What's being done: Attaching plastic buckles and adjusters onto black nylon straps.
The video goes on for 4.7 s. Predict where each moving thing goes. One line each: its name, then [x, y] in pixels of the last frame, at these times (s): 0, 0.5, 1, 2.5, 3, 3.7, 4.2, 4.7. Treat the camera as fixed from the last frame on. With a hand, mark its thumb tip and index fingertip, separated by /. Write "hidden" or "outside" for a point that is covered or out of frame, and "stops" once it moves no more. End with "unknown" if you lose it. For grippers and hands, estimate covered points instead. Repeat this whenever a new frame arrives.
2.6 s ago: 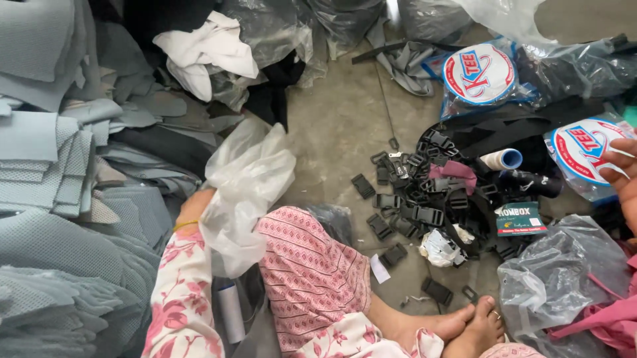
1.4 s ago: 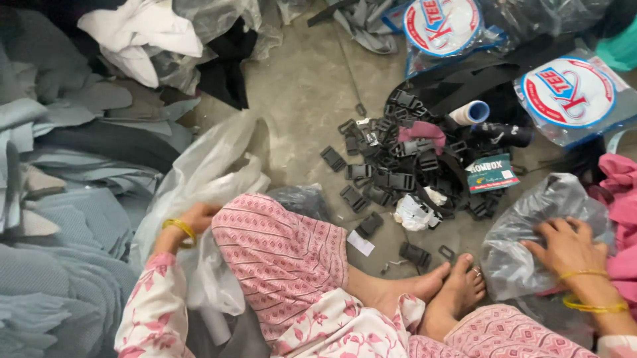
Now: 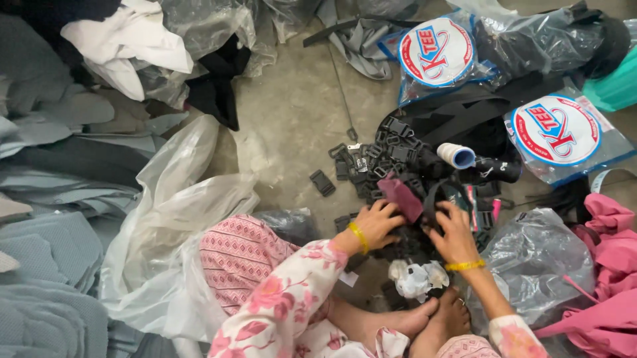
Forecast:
maroon fabric scrap: [400, 197] [385, 191] [381, 192] [405, 222] [440, 220] [422, 229] [436, 295] outside
black nylon strap: [440, 196] [501, 233] [552, 249] [432, 230] [480, 226] [475, 236] [481, 240] [447, 259]
pile of black plastic buckles: [393, 169] [400, 200] stops
green Hombox card: [470, 211] [475, 237] stops
left hand: [395, 242]/[404, 219] [395, 229]/[408, 205] [369, 170]/[370, 168] [398, 204]/[399, 200] [398, 221]/[397, 226] [406, 224]/[412, 210] [411, 279]/[424, 272] [435, 51]/[453, 40]
right hand: [427, 228]/[434, 213] [483, 243]/[484, 232] [573, 241]/[561, 234] [427, 241]/[419, 216] [447, 234]/[458, 223] [447, 254]/[458, 254] [468, 254]/[466, 247] [445, 280]/[437, 286]

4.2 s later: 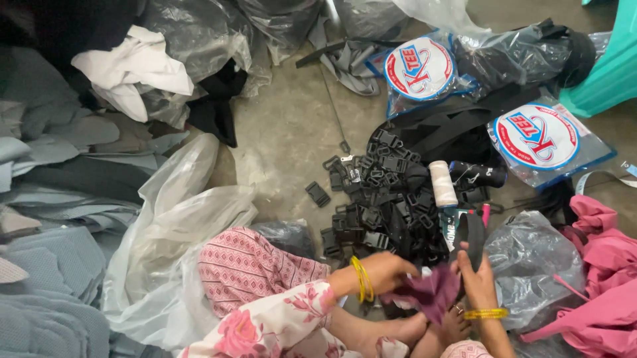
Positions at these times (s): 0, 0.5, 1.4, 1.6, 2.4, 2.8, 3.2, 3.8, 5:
maroon fabric scrap: [430, 290] outside hidden hidden hidden hidden hidden hidden hidden
black nylon strap: [472, 239] [452, 264] [411, 231] [400, 230] [514, 298] [501, 283] stops
white thread spool: [442, 184] [442, 184] [442, 184] [442, 184] [442, 184] [445, 187] [464, 173] [424, 168] [482, 170]
black thread spool: [478, 175] [478, 175] [478, 175] [478, 175] [478, 175] [478, 175] [498, 163] hidden [522, 189]
left hand: [406, 279]/[419, 272] [412, 66]/[427, 56] [373, 178]/[372, 174] [333, 163]/[329, 159] [360, 213]/[358, 202] [393, 281]/[397, 268] [378, 281]/[380, 272] [377, 281]/[380, 273] [380, 269]/[383, 260]
right hand: [461, 254]/[459, 248] [443, 282]/[435, 289] [452, 291]/[446, 288] [471, 298]/[465, 293] [611, 301]/[617, 293] [441, 208]/[463, 188] [489, 178]/[506, 158] [412, 174]/[429, 157] [509, 185]/[518, 183]

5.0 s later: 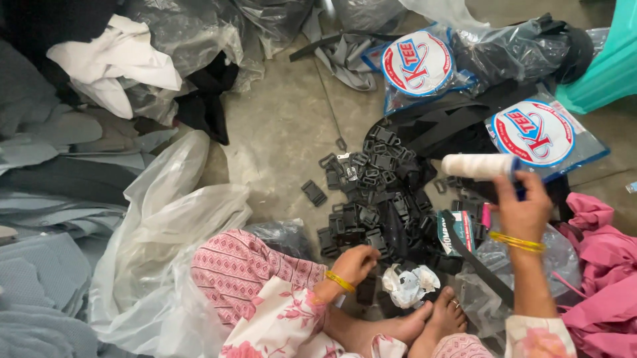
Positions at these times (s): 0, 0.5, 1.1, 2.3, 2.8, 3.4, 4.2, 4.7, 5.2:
black fabric strip: [392, 227] [391, 170] [449, 144] [352, 239] [352, 241] [353, 235] stops
black fabric strip: hidden [472, 142] [472, 142] [472, 142] [433, 148] [418, 175] [366, 188] [345, 195] [367, 209]
left hand: [375, 264]/[379, 254] [394, 170]/[398, 168] [455, 123]/[461, 101] [275, 171]/[274, 159] [274, 159]/[275, 162] [352, 178]/[347, 163] [376, 192]/[361, 165] [282, 145]/[269, 129] [270, 149]/[267, 140]

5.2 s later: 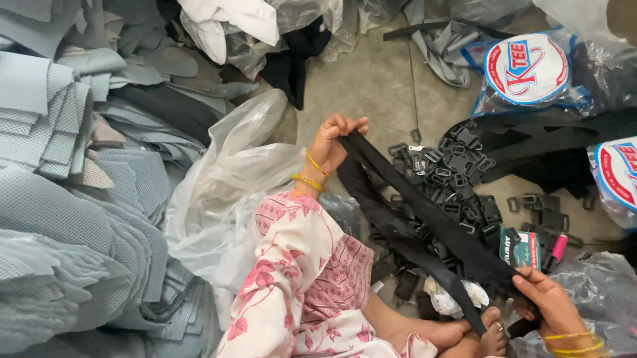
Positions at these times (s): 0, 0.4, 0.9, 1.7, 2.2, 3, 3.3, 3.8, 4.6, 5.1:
black fabric strip: [398, 234] [398, 234] [407, 245] [401, 230] [494, 259] [549, 324] outside hidden hidden hidden
black fabric strip: [433, 214] [425, 234] [415, 241] [404, 230] [489, 255] [541, 315] outside hidden hidden hidden
pile of black plastic buckles: [446, 189] [446, 189] [446, 189] [446, 189] [446, 189] [446, 189] [446, 189] [446, 189] [482, 222] [474, 203]
left hand: [345, 129]/[345, 120] [353, 149]/[346, 147] [342, 163]/[338, 162] [422, 280]/[449, 251] [477, 262]/[481, 250] [511, 336]/[539, 314] [491, 307]/[506, 310] [444, 252]/[451, 251] [424, 259]/[431, 237] [451, 249]/[466, 227]
right hand: [514, 278]/[509, 278] [486, 294]/[483, 279] [466, 292]/[465, 282] [445, 291]/[452, 277] [496, 298]/[519, 261] [544, 323]/[598, 317] outside unknown

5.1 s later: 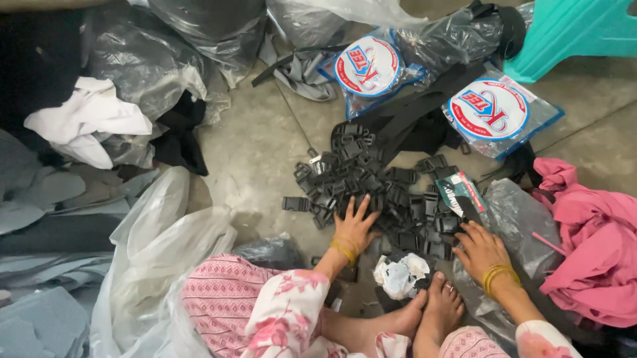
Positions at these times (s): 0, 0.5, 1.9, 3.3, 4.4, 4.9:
pile of black plastic buckles: [368, 189] [366, 169] stops
torn white wrapper: [400, 275] [400, 275] [404, 223] [380, 224] [362, 230] [368, 230]
black plastic buckle: hidden hidden [394, 229] [410, 225] hidden hidden
left hand: [377, 235]/[379, 211] [353, 251]/[355, 228] [388, 244]/[378, 215] [359, 225]/[362, 222] [359, 235]/[358, 225] [377, 246]/[378, 234]
right hand: [455, 250]/[456, 231] [430, 247]/[438, 223] [428, 215]/[430, 213] [425, 222]/[422, 219] [392, 251]/[394, 239] [386, 246]/[388, 234]

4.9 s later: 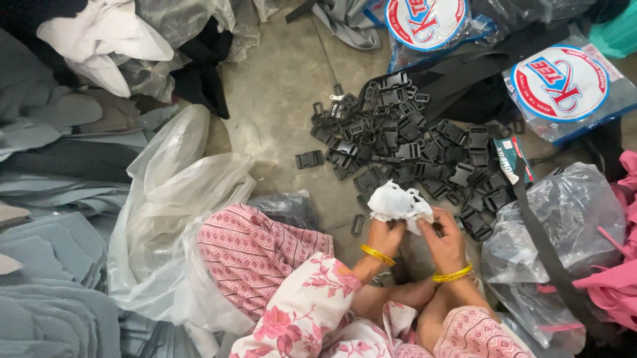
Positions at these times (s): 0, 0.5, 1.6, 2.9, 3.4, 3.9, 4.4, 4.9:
torn white wrapper: [400, 205] [420, 236] [399, 222] [412, 223] [418, 233] [414, 226] [405, 207] [405, 212]
black plastic buckle: hidden [423, 249] [417, 220] hidden [435, 224] [452, 227] [444, 220] hidden
left hand: [405, 222]/[408, 210] [407, 214]/[402, 204] [394, 209]/[391, 203] [391, 220]/[392, 216] [407, 226]/[410, 224] [389, 204]/[393, 208] [382, 202]/[388, 204] [376, 201]/[381, 207]
right hand: [417, 223]/[421, 212] [433, 234]/[427, 225] [412, 229]/[413, 211] [432, 226]/[432, 210] [443, 218]/[426, 216] [453, 234]/[445, 225] [439, 229]/[447, 214] [431, 231]/[429, 225]

